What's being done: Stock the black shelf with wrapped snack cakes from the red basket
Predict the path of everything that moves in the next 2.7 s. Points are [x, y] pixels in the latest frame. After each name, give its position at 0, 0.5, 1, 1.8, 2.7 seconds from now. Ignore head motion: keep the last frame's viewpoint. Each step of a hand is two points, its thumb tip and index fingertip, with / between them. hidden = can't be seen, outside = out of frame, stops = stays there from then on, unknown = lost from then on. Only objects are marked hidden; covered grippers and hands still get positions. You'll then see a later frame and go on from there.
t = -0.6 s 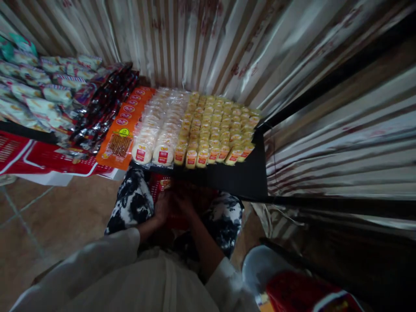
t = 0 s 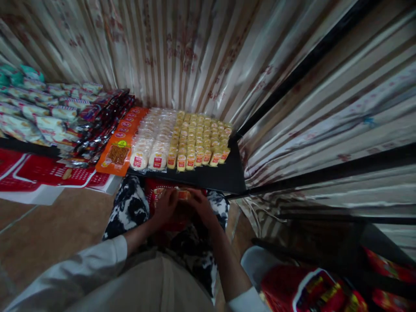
yellow wrapped snack cake: [183, 195] [210, 179] [239, 148] [231, 138] hidden
left hand: [175, 197]/[177, 190] [205, 188]/[203, 187] [232, 152]/[236, 142] [230, 136]/[234, 134] [237, 142]/[238, 139]
right hand: [189, 199]/[187, 190] [209, 186]/[211, 181] [245, 152]/[245, 145] [233, 141]/[232, 137] [237, 141]/[238, 137]

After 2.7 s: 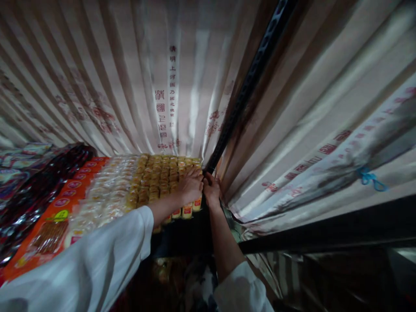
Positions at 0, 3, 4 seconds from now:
yellow wrapped snack cake: hidden [135, 288] [178, 250]
left hand: [202, 183]/[205, 178] outside/[131, 303] [179, 269]/[176, 258]
right hand: [206, 179]/[207, 173] [141, 281]/[147, 270] [179, 265]/[181, 247]

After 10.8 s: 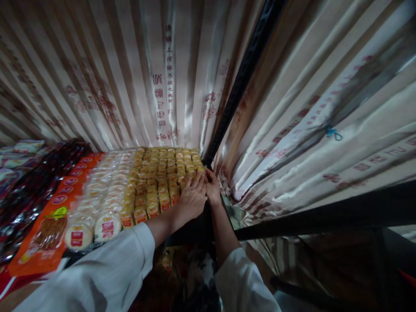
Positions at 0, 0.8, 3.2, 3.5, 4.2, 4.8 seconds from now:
yellow wrapped snack cake: hidden hidden hidden [129, 295] [160, 284] [199, 236]
left hand: [208, 196]/[206, 182] [215, 217]/[209, 199] [131, 275]/[133, 266] [132, 287]/[133, 283] [148, 265]/[155, 274] [190, 245]/[188, 241]
right hand: [202, 175]/[204, 169] [212, 184]/[212, 179] [140, 276]/[133, 263] [143, 293]/[130, 273] [166, 301]/[164, 272] [202, 247]/[205, 234]

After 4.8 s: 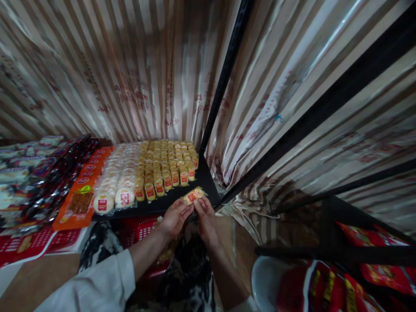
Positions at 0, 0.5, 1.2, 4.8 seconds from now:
yellow wrapped snack cake: [194, 196] [205, 172] [199, 165] [194, 167]
left hand: [188, 202]/[187, 199] [198, 185]/[201, 182] [199, 178]/[200, 173] unknown
right hand: [196, 201]/[198, 196] [206, 174]/[208, 169] [198, 169]/[200, 161] [150, 231]/[154, 224]

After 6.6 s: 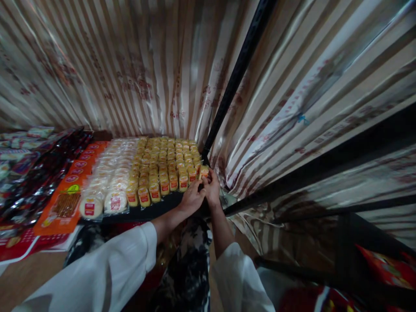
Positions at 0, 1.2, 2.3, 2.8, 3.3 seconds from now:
left hand: [203, 190]/[204, 182] [186, 218]/[193, 216] unknown
right hand: [204, 177]/[207, 168] [199, 189]/[202, 180] [169, 228]/[169, 226] unknown

